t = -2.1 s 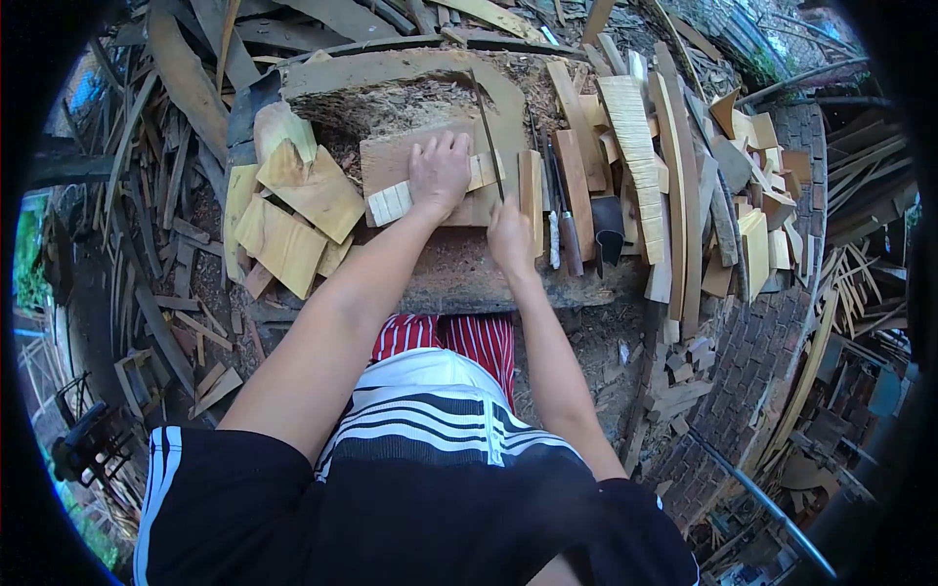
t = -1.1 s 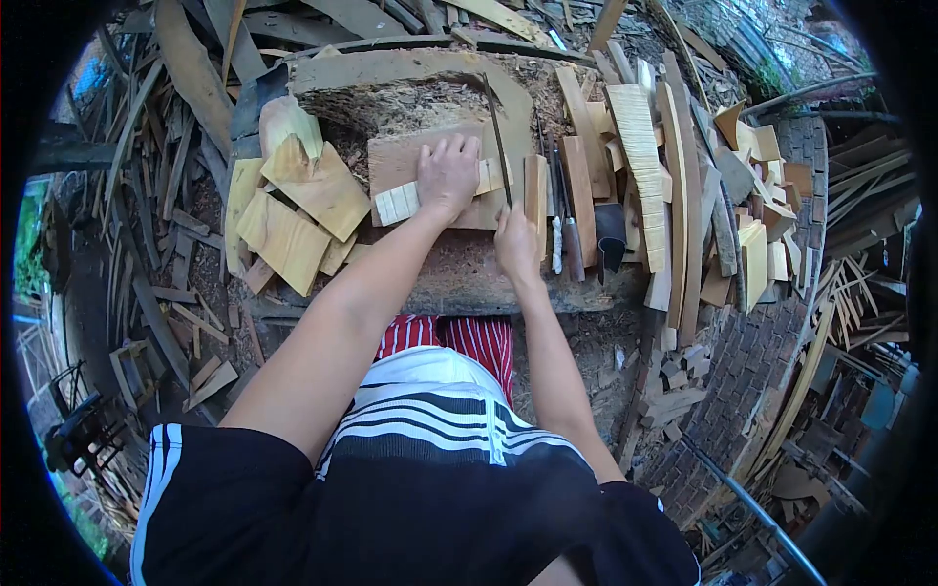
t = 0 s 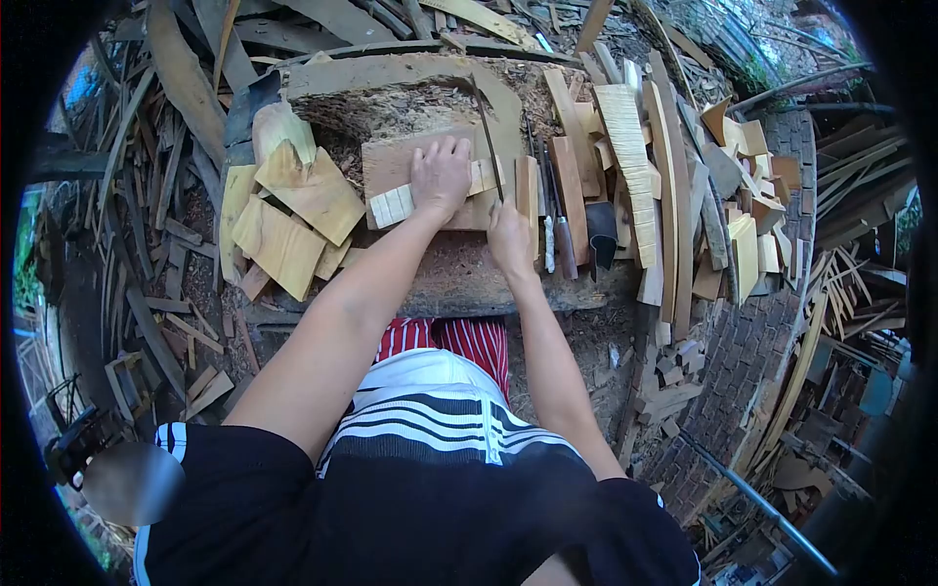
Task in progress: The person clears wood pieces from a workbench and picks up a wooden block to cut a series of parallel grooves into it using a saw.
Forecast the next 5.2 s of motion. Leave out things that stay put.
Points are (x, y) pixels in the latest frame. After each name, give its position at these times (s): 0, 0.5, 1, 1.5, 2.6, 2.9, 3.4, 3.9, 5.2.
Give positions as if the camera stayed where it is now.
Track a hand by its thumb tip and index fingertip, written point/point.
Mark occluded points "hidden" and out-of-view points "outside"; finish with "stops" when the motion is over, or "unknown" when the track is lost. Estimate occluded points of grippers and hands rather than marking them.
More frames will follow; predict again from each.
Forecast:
hand saw with thin dark blade: (488, 139) (488, 138) (491, 141) (491, 136) (489, 134) (499, 188) (499, 187) (499, 182) (491, 144)
right hand: (498, 211)/(502, 212) (498, 206)/(503, 211) (496, 207)/(501, 210) (496, 200)/(500, 203) (499, 208)/(501, 209) (505, 255)/(508, 257) (503, 254)/(506, 252) (504, 250)/(508, 253) (499, 216)/(504, 216)

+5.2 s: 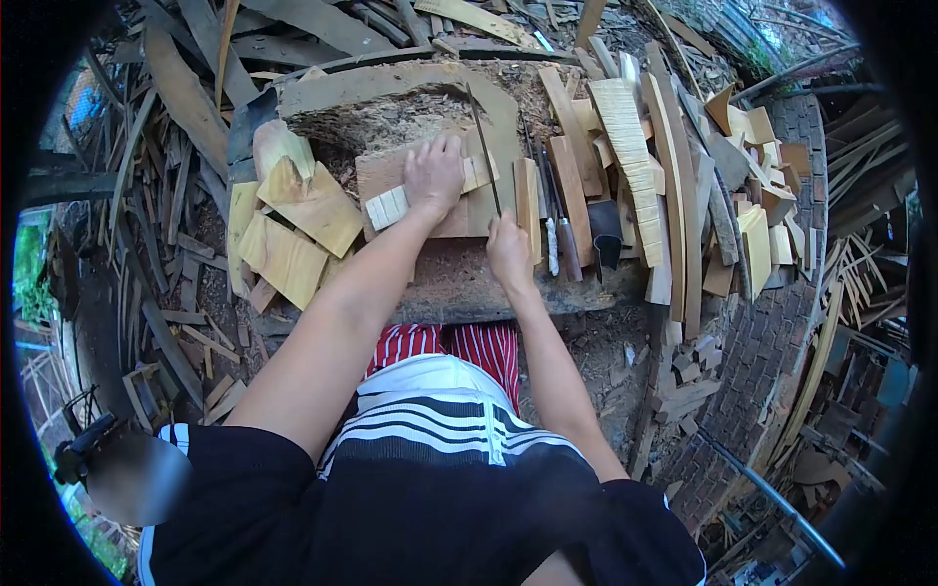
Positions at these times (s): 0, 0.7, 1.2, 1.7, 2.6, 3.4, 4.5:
hand saw with thin dark blade: (484, 149) (493, 180) (492, 175) (492, 175) (493, 176) (482, 139) (491, 168)
right hand: (495, 222)/(501, 221) (501, 246)/(505, 248) (501, 239)/(505, 241) (501, 243)/(504, 243) (500, 242)/(504, 242) (495, 212)/(499, 213) (498, 234)/(502, 235)

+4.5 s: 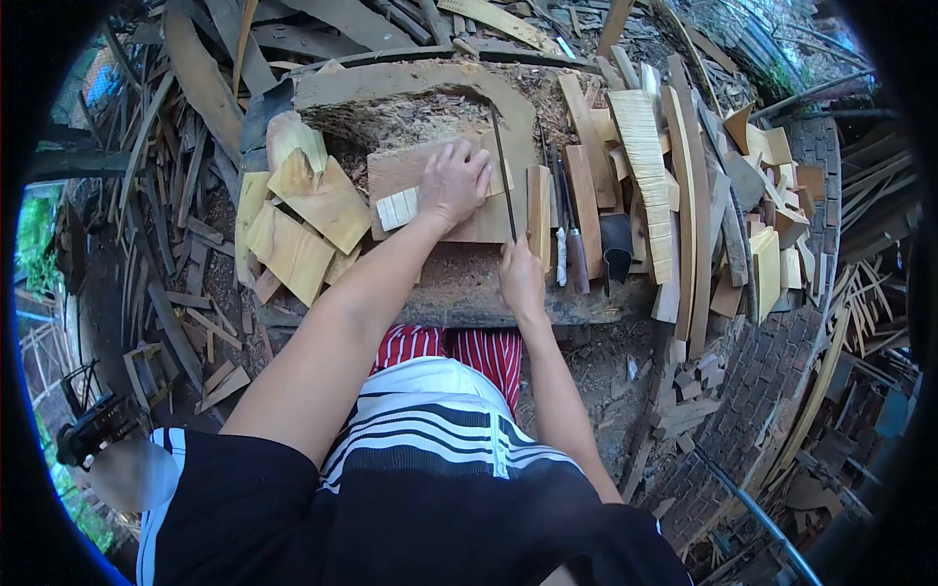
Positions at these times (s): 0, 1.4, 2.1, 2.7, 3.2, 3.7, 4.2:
hand saw with thin dark blade: (504, 174) (492, 131) (501, 171) (508, 146) (493, 120) (486, 122) (493, 175)
left hand: (487, 170)/(482, 160) (485, 160)/(475, 157) (483, 158)/(475, 155) (490, 175)/(485, 170) (483, 156)/(475, 150) (478, 154)/(468, 150) (475, 149)/(466, 144)
right hand: (507, 242)/(511, 242) (501, 198)/(506, 202) (505, 241)/(509, 241) (500, 215)/(505, 217) (499, 191)/(503, 197) (493, 188)/(497, 194) (501, 245)/(506, 238)

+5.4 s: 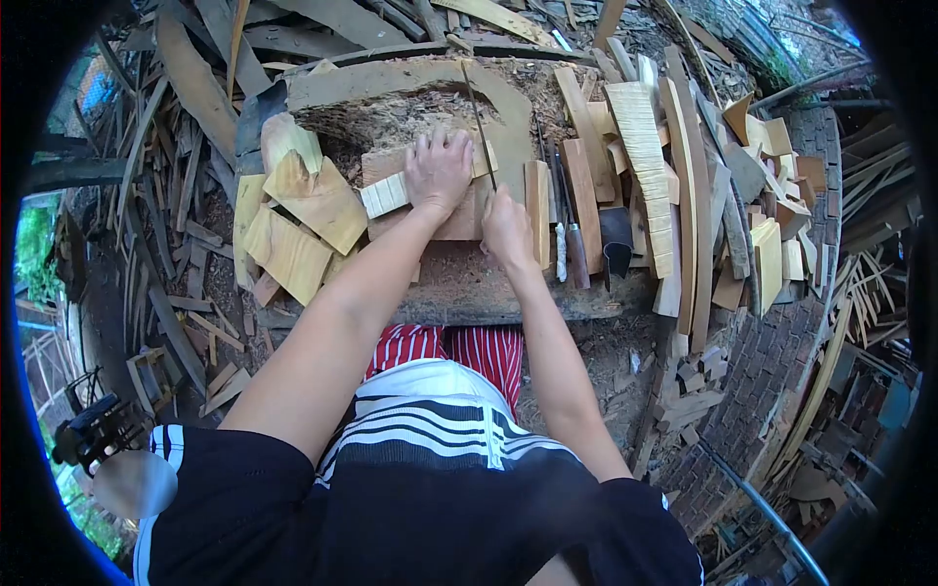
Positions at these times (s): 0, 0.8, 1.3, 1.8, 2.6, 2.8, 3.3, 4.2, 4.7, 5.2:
hand saw with thin dark blade: (481, 127) (488, 155) (485, 147) (486, 149) (483, 130) (482, 130) (501, 127) (493, 139) (492, 147) (492, 139)
left hand: (469, 145)/(459, 141) (469, 147)/(459, 142) (468, 145)/(459, 141) (469, 146)/(460, 142) (470, 149)/(460, 137) (481, 164)/(461, 143) (484, 180)/(476, 142) (478, 189)/(471, 152) stops
right hand: (496, 204)/(499, 205) (500, 230)/(505, 232) (498, 223)/(501, 224) (497, 222)/(503, 223) (491, 195)/(495, 199) (490, 190)/(494, 194) (501, 191)/(504, 199) (496, 209)/(500, 210) (496, 210)/(503, 209) (497, 202)/(505, 210)

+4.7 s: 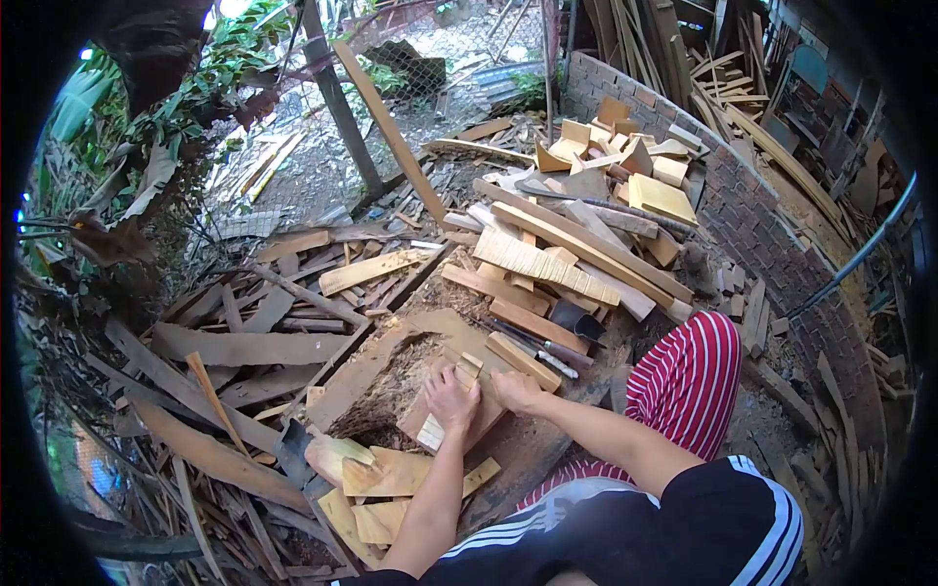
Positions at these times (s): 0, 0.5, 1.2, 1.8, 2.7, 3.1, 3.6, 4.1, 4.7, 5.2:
hand saw with thin dark blade: (457, 355) (453, 351) (442, 344) (427, 334) (431, 333) (433, 329) (451, 331) (446, 331) (486, 305) (510, 308)
small pale wooden block with parallel grooves: (448, 403) (448, 400) (434, 388) (434, 391) (437, 392) (441, 393) (438, 387) (437, 380) (471, 364) (507, 347)
left hand: (474, 384)/(451, 368) (473, 383)/(450, 368) (439, 354)/(429, 358) (439, 352)/(433, 356) (444, 354)/(439, 356) (446, 354)/(441, 359) (453, 351)/(449, 359) (448, 346)/(443, 348) (488, 324)/(483, 328) (522, 315)/(522, 312)
right hand: (495, 383)/(498, 379) (490, 378)/(499, 378) (480, 363)/(483, 365) (479, 364)/(484, 363) (474, 363)/(480, 363) (472, 361)/(478, 363) (477, 363)/(484, 368) (475, 358)/(480, 357) (516, 343)/(520, 339) (544, 333)/(542, 336)

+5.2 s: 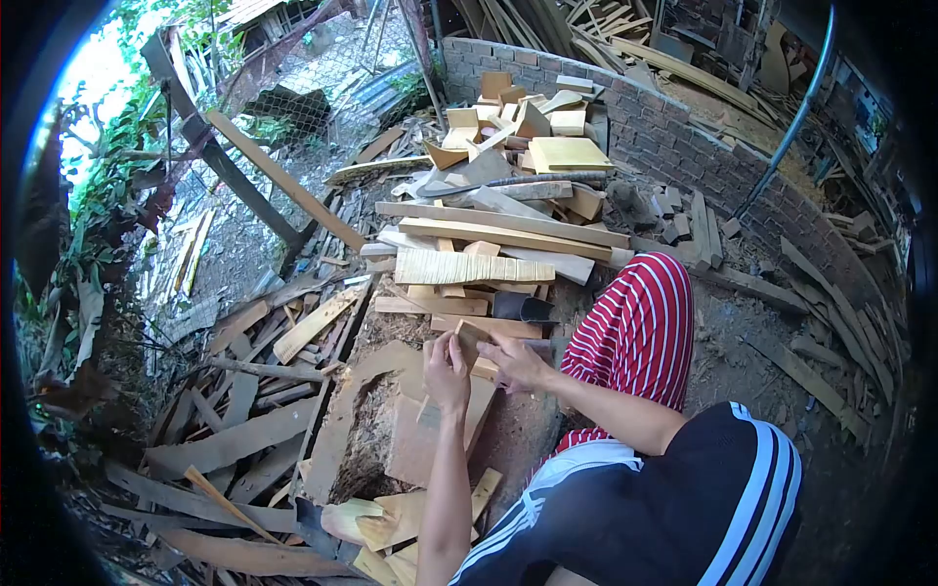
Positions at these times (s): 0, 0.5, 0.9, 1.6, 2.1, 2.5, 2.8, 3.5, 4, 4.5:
hand saw with thin dark blade: (440, 334) (410, 303) (398, 326) (393, 393) (375, 389) (385, 389) (414, 393) (375, 388) stops
small pale wooden block with parallel grooves: (450, 374) (437, 382) (410, 426) (402, 438) stops
left hand: (452, 338)/(453, 333) (460, 375)/(426, 337) (429, 411)/(399, 394) (408, 402)/(389, 400) (399, 401)/(394, 406) stops
right hand: (481, 347)/(482, 348) (461, 337)/(466, 348) (445, 358)/(452, 367) (444, 403)/(452, 400) (427, 400)/(435, 395) (439, 400)/(439, 391) (459, 406)/(459, 396) (428, 400)/(432, 393) (425, 398)/(430, 392) (421, 399)/(424, 390)

